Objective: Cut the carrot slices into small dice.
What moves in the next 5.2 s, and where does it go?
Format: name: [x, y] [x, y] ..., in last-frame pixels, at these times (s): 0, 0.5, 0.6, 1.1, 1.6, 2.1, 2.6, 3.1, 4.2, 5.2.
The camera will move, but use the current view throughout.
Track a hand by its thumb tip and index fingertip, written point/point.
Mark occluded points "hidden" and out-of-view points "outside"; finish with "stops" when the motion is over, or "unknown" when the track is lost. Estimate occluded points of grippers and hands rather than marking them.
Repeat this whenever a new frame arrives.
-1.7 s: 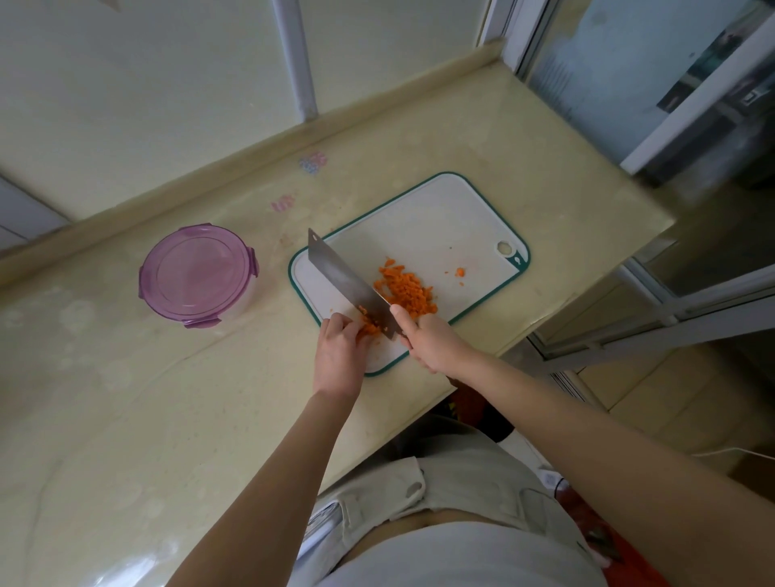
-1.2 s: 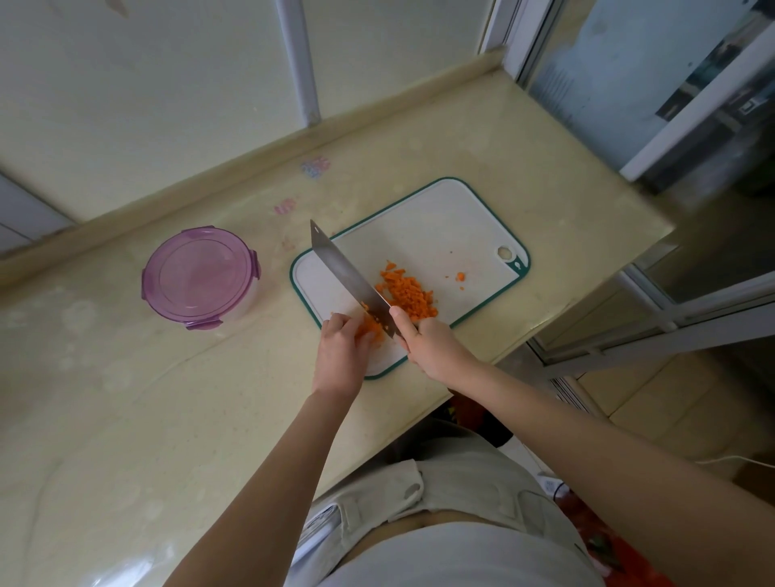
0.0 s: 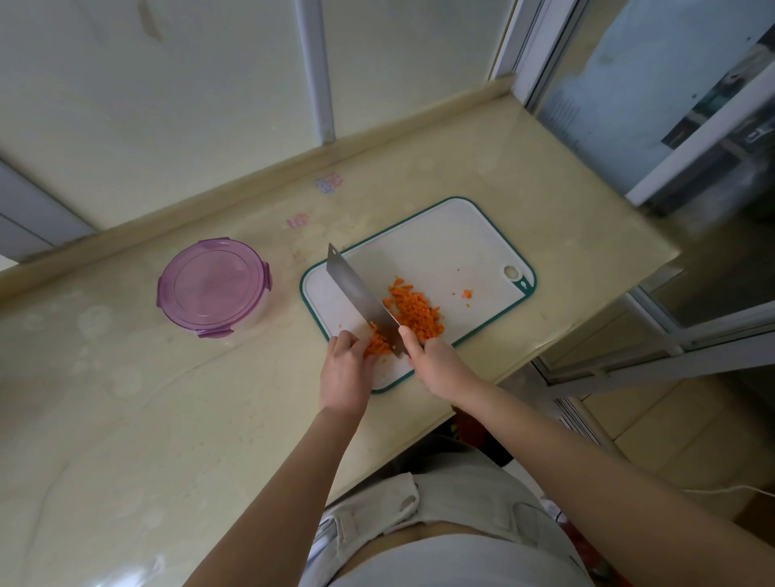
steel cleaver with brown wooden handle: [368, 304] [375, 302] [371, 305] [361, 316] [353, 306] [369, 308] [367, 318] [360, 319] [378, 304] [363, 315]
right hand: [399, 326]/[420, 370] [407, 318]/[425, 358] [404, 323]/[422, 364] [392, 342]/[408, 375] [385, 338]/[405, 380] [403, 335]/[422, 380] [400, 344]/[420, 390] [394, 354]/[404, 386] [406, 327]/[418, 370] [391, 346]/[412, 387]

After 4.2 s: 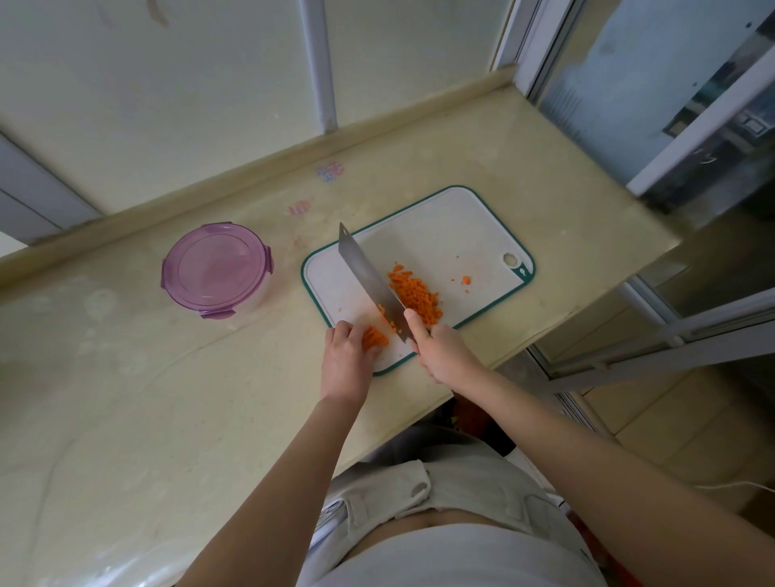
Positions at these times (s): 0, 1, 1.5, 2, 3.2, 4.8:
steel cleaver with brown wooden handle: [377, 287] [362, 298] [359, 296] [370, 291] [362, 298] [349, 302]
right hand: [404, 309]/[416, 351] [389, 328]/[410, 368] [390, 316]/[411, 359] [400, 315]/[419, 360] [391, 320]/[407, 362] [381, 333]/[394, 367]

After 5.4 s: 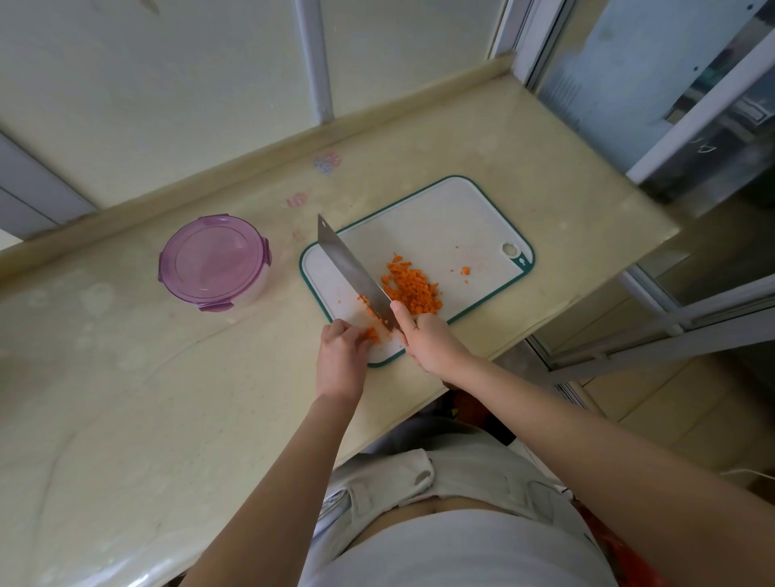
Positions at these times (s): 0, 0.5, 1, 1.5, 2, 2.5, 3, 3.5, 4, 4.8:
steel cleaver with brown wooden handle: [361, 281] [358, 296] [347, 292] [356, 283] [356, 288] [351, 295] [348, 291] [361, 276] [405, 255] [411, 255]
orange carrot pieces: [371, 334] [370, 337] [369, 334] [363, 333] [364, 335] [365, 337] [366, 332] [367, 336] [427, 294] [427, 294]
left hand: [365, 338]/[364, 331] [363, 340]/[366, 337] [363, 340]/[364, 336] [363, 340]/[361, 342] [359, 340]/[365, 337] [358, 343]/[362, 343] [359, 343]/[362, 341] [363, 343]/[366, 342] [397, 307]/[391, 279] [413, 298]/[399, 259]
right hand: [391, 300]/[411, 346] [386, 318]/[401, 365] [377, 321]/[391, 359] [387, 305]/[402, 350] [386, 313]/[404, 358] [379, 323]/[395, 364] [380, 318]/[389, 350] [391, 297]/[401, 343] [432, 272]/[423, 313] [441, 275]/[439, 313]

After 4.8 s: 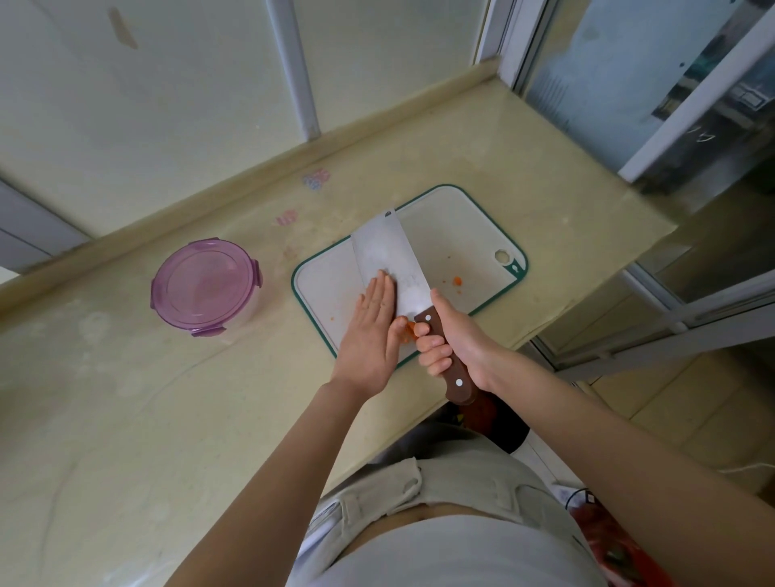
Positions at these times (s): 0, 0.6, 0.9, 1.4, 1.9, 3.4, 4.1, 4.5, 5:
steel cleaver with brown wooden handle: [397, 272] [421, 265] [421, 264] [390, 299] [392, 339] [417, 336] [423, 330] [437, 325] [441, 315]
left hand: [402, 315]/[387, 275] [411, 339]/[408, 297] [377, 347]/[374, 328] [385, 288]/[397, 269] [398, 334]/[401, 307] [403, 320]/[388, 283] [408, 333]/[403, 292] [367, 307]/[356, 276] [376, 306]/[363, 277]
right hand: [430, 290]/[428, 330] [450, 274]/[438, 310] [448, 270]/[438, 307] [417, 322]/[455, 341] [411, 360]/[444, 348] [440, 369]/[482, 357] [447, 359]/[489, 350] [470, 351]/[510, 348] [469, 346]/[510, 345]

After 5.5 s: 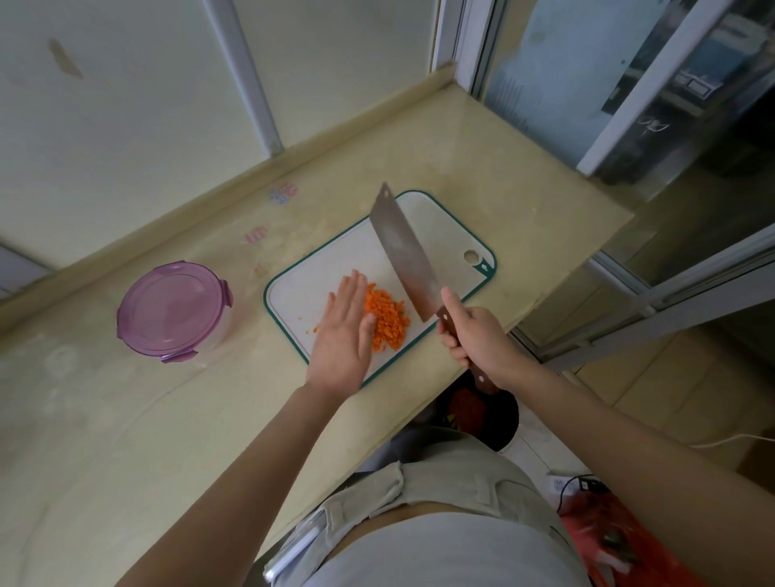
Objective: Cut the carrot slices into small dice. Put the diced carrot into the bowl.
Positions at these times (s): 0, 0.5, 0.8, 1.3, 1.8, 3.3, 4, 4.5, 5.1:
steel cleaver with brown wooden handle: [409, 259] [397, 278] [393, 265] [351, 251] [298, 228] [354, 237] [316, 234] [281, 232] [276, 230]
left hand: [378, 313]/[367, 276] [347, 315]/[335, 290] [333, 319]/[324, 295] [314, 316]/[309, 312] [303, 316]/[304, 306] [308, 274]/[288, 253] [307, 319]/[307, 308] [308, 326]/[307, 307] [300, 316]/[301, 297]
right hand: [441, 287]/[441, 331] [432, 289]/[438, 328] [421, 285]/[428, 331] [384, 278]/[409, 270] [332, 235]/[347, 227] [399, 245]/[414, 239] [352, 239]/[363, 226] [320, 228]/[325, 214] [317, 237]/[302, 224]

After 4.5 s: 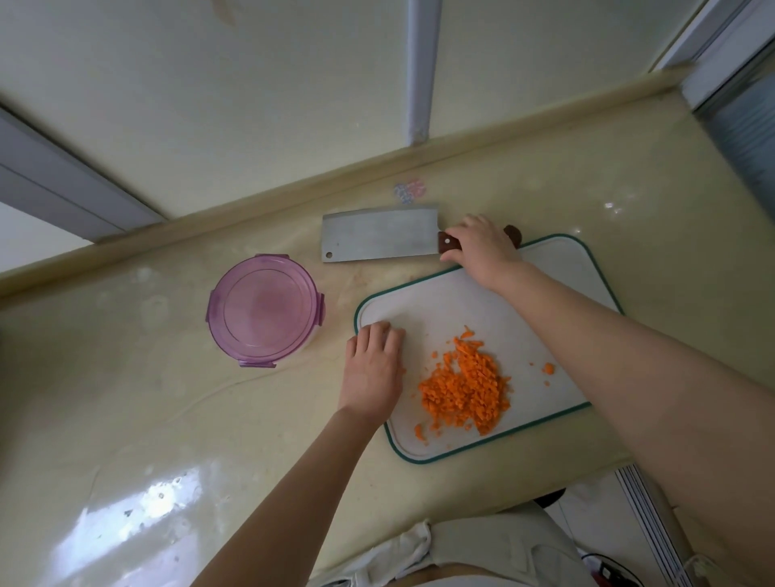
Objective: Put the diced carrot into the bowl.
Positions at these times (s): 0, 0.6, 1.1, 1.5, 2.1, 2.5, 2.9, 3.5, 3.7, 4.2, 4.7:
round plastic bowl with purple clip lid: [264, 310] [264, 310] [262, 307] [295, 350] [317, 378] [316, 378] [316, 377] [317, 386] stops
left hand: [392, 364]/[397, 342] [387, 354]/[395, 330] [274, 335]/[279, 319] [280, 363]/[283, 344] [267, 368]/[260, 393] [271, 365]/[254, 380] [294, 303]/[304, 324] [302, 315]/[292, 323] [300, 352]/[297, 344] [310, 400]/[311, 371] [311, 403]/[312, 373]
right hand: [440, 250]/[449, 231] [435, 267]/[422, 243] [303, 300]/[309, 321] [333, 345]/[345, 341] [347, 351]/[352, 353] [350, 349]/[357, 345] [348, 352]/[356, 345] [343, 354]/[354, 347] [343, 355]/[352, 349] [337, 364]/[340, 354] [344, 387]/[362, 372]

